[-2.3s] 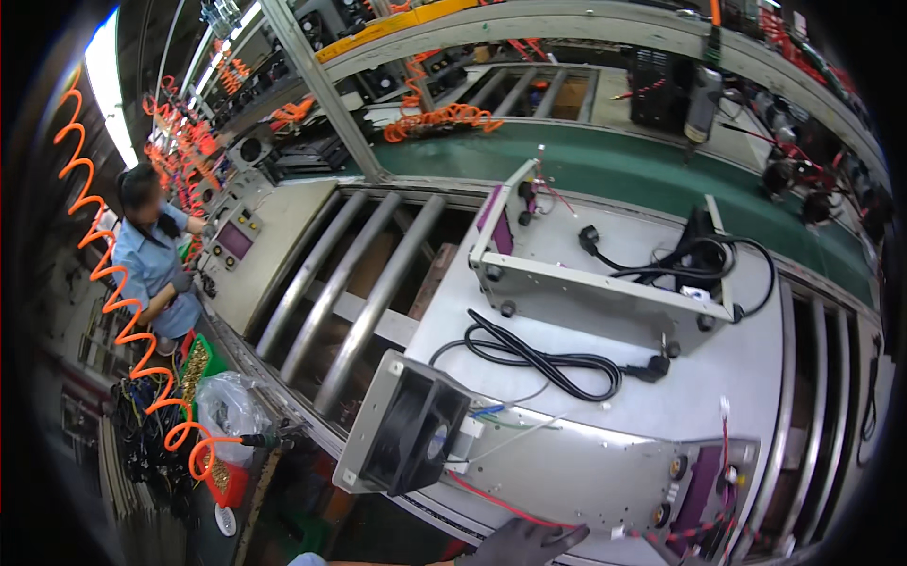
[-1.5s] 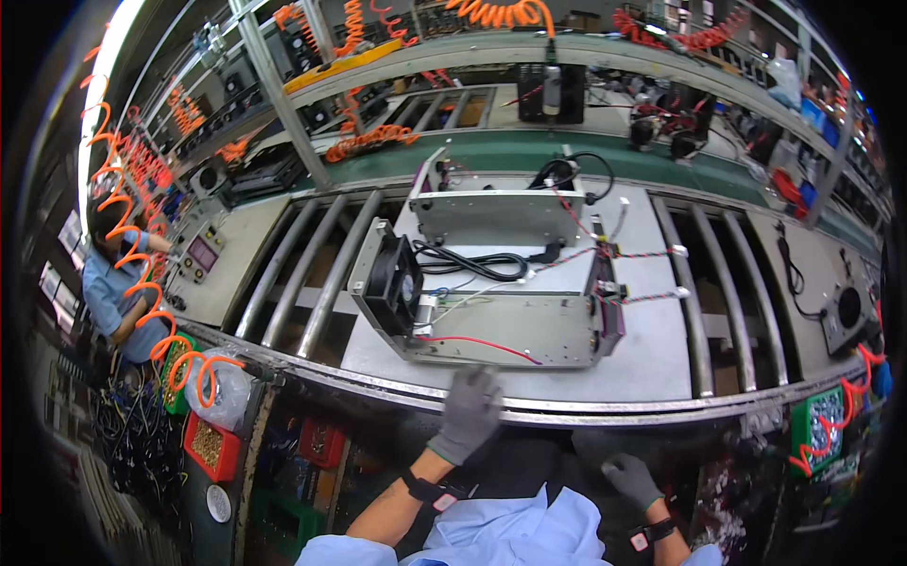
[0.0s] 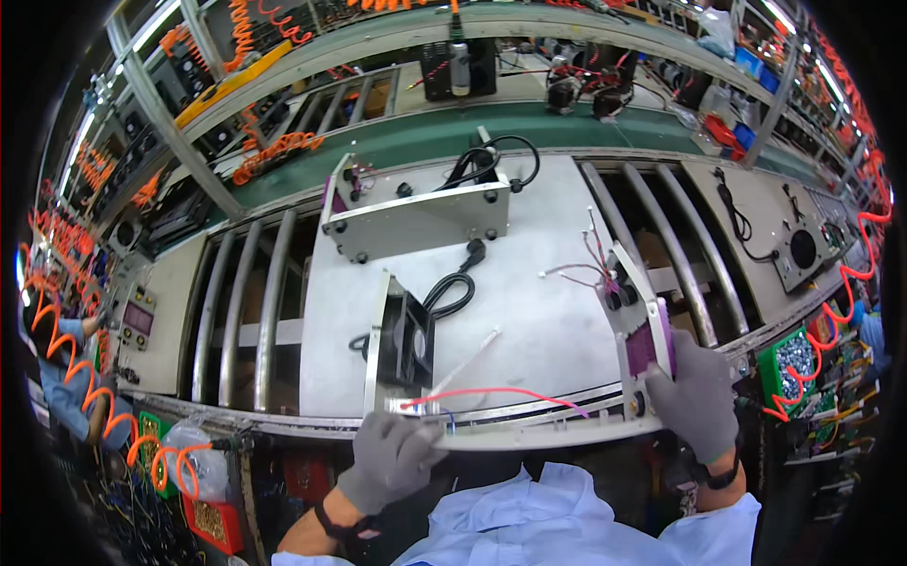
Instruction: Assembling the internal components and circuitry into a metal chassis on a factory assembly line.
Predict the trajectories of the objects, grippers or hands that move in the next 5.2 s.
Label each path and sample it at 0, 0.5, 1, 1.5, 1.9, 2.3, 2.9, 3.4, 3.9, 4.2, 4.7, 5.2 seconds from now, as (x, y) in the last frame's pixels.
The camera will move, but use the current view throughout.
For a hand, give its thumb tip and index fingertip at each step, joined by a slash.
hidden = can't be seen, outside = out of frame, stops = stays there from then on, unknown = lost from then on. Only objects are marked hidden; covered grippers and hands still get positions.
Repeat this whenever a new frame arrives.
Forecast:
grey metal chassis with black fan and purple panel: (517, 417) (492, 352) (480, 372) (480, 374) (468, 376) (465, 372) (463, 373) (473, 379) (492, 383) (477, 361) (523, 339) (466, 347)
bundled black power cord: (446, 294) (446, 294) (404, 278) (368, 294) (345, 303) stops
left hand: (438, 442)/(438, 427) (420, 374)/(421, 362) (366, 299)/(361, 282) (344, 309)/(333, 302) (420, 401)/(404, 385) (426, 413)/(402, 408) (434, 404)/(416, 392) (435, 396)/(415, 371) (439, 440)/(437, 436) (411, 410)/(409, 397) (449, 328)/(431, 301) (419, 413)/(417, 400)
right hand: (651, 366)/(667, 359) (585, 300)/(595, 291) (603, 324)/(613, 312) (591, 302)/(607, 281) (493, 363)/(486, 362) (455, 367)/(452, 373) (469, 383)/(482, 379) (462, 357)/(478, 346) (538, 414)/(522, 405) (498, 402)/(489, 394) (489, 359)/(479, 327) (500, 365)/(483, 344)

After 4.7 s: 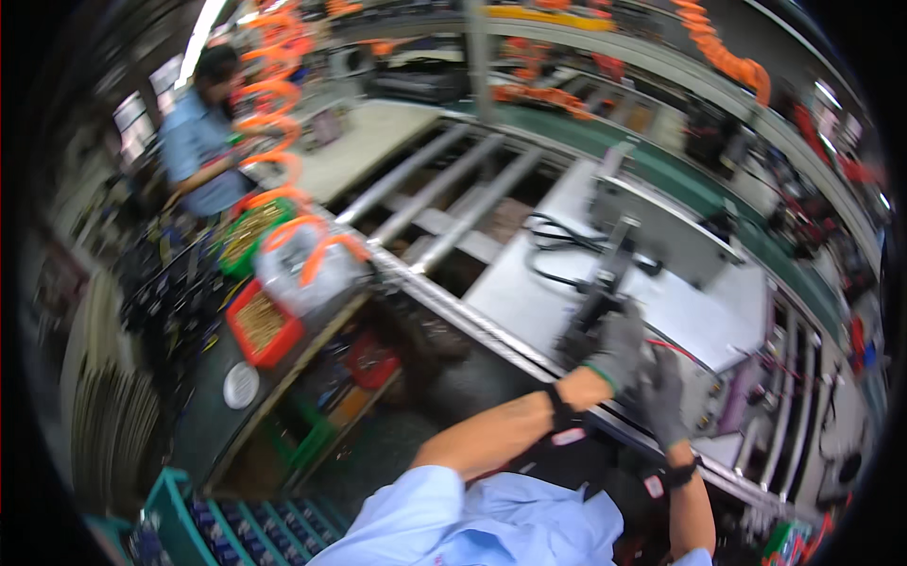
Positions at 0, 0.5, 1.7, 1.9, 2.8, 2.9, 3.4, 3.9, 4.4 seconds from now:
grey metal chassis with black fan and purple panel: (677, 375) (644, 350) (650, 368) stops
green circuit board with large blue capacitors: hidden hidden hidden hidden (494, 320) (505, 311) (518, 316) (499, 330) (573, 456)
small green circuit board: hidden hidden hidden hidden (457, 397) (465, 378) (472, 380) (455, 400) (218, 410)
left hand: (621, 332)/(625, 301) (559, 378)/(566, 367) outside (188, 561)/(183, 565) (456, 391)/(462, 370) (470, 379)/(474, 360) (475, 392)/(477, 379) (474, 414)/(472, 402) (213, 412)/(201, 401)
right hand: (643, 375)/(653, 344) (646, 385)/(645, 360) (570, 380)/(581, 342) (556, 388)/(568, 353) (562, 396)/(568, 358) (548, 402)/(556, 365) (486, 337)/(488, 307) (477, 357)/(469, 321) (608, 424)/(583, 416)

